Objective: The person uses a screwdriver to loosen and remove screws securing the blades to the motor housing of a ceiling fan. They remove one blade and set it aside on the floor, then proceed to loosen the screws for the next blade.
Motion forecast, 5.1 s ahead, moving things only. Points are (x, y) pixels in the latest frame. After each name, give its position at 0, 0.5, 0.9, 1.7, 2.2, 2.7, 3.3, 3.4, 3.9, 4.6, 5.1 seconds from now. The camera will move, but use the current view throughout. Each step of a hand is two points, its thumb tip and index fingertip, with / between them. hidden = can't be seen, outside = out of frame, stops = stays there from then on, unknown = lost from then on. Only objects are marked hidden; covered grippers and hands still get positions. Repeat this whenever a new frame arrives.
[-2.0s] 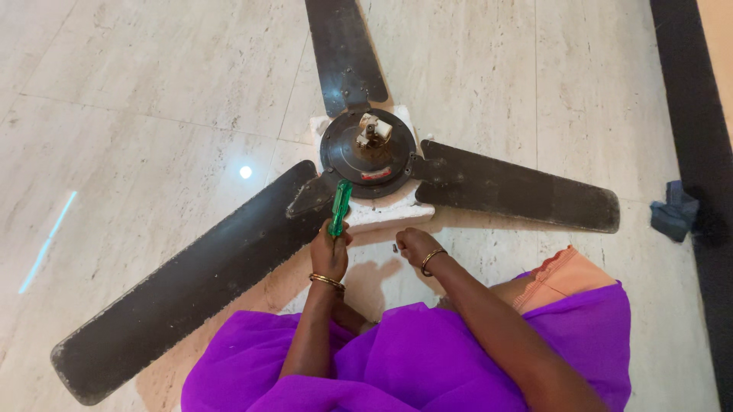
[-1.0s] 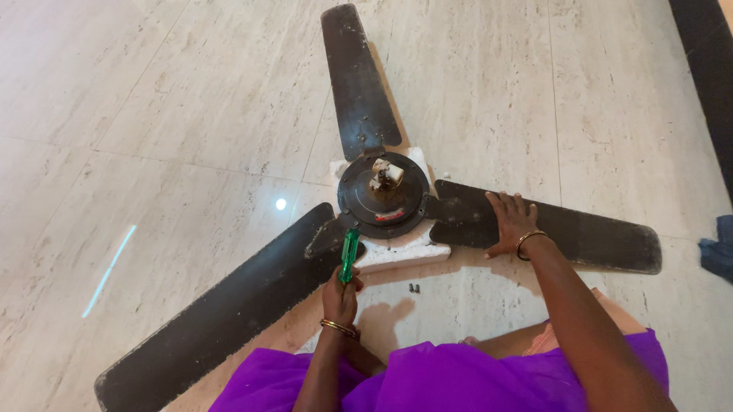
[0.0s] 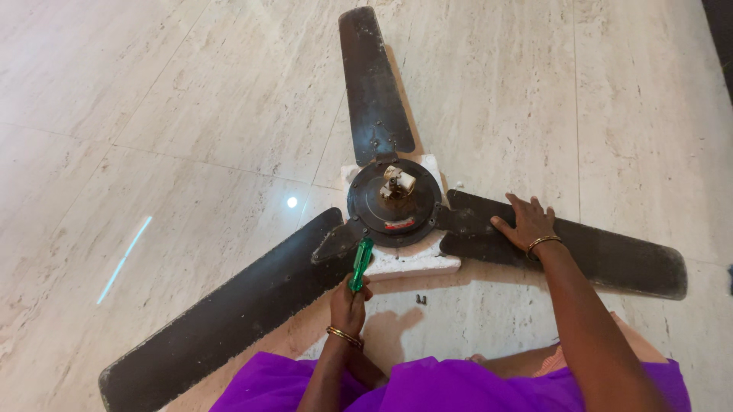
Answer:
green-handled screwdriver: (360, 274) (361, 272) (360, 276) (362, 277) (339, 289) (357, 317) (361, 327) (363, 328) (353, 322) (461, 299) (507, 284)
dark fan blade: (561, 246) (569, 252) (565, 266) (533, 254) (541, 251) stops
left hand: (361, 288)/(365, 282) (361, 292)/(366, 281) (360, 293)/(365, 283) (362, 295)/(367, 285) (352, 290)/(359, 286) (373, 314)/(376, 292) (377, 326)/(379, 305) (379, 327)/(383, 305) (370, 324)/(367, 302) (406, 324)/(375, 287) (386, 294)/(357, 276)
right hand: (492, 221)/(509, 197) (500, 204)/(514, 219) (554, 189)/(555, 219) (529, 226)/(553, 217) (480, 248)/(486, 237) (450, 304)/(454, 295) (449, 349)/(454, 341) (448, 349)/(453, 341) (431, 340)/(434, 333) (475, 292)/(466, 284) (488, 265)/(492, 258)

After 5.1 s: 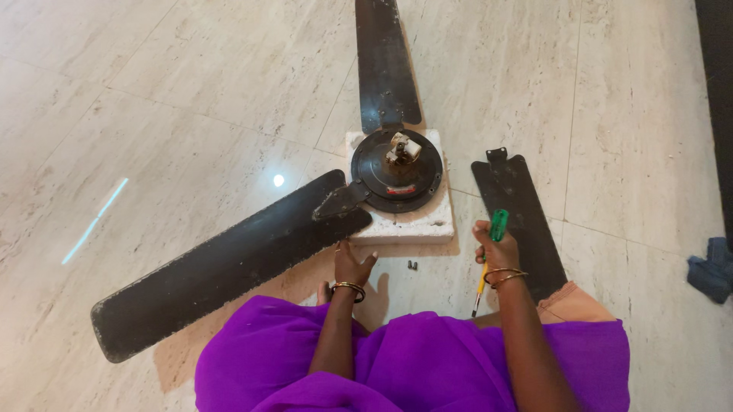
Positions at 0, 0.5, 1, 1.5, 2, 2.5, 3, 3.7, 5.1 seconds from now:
green-handled screwdriver: (490, 250) (464, 245) (468, 238) (507, 237) (424, 186) (388, 171) (384, 169) (385, 170) (394, 168)
left hand: (375, 255)/(347, 237) (373, 258)/(350, 242) (385, 264)/(359, 244) (370, 266)/(357, 249) (376, 249)/(366, 229) stops
right hand: (476, 231)/(478, 227) (445, 235)/(453, 236) (452, 228)/(461, 231) (489, 228)/(502, 229) (423, 175)/(447, 167) (392, 157)/(403, 146) (389, 161)/(395, 145) (395, 163)/(393, 152) (403, 142)/(412, 139)

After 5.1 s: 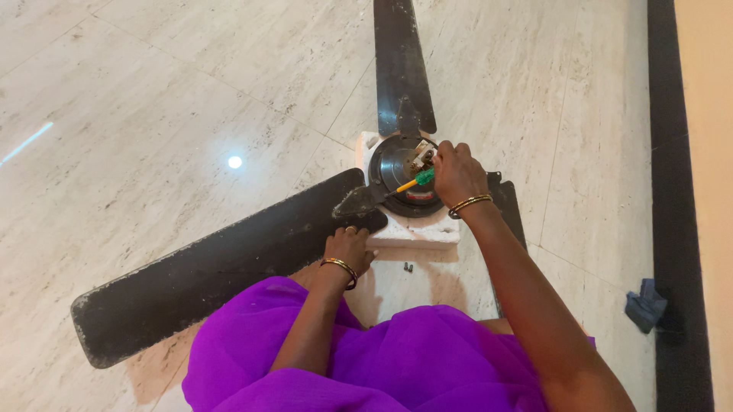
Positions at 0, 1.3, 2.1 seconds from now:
right hand: (434, 156)/(442, 155) (423, 163)/(423, 158) (426, 155)/(435, 155)

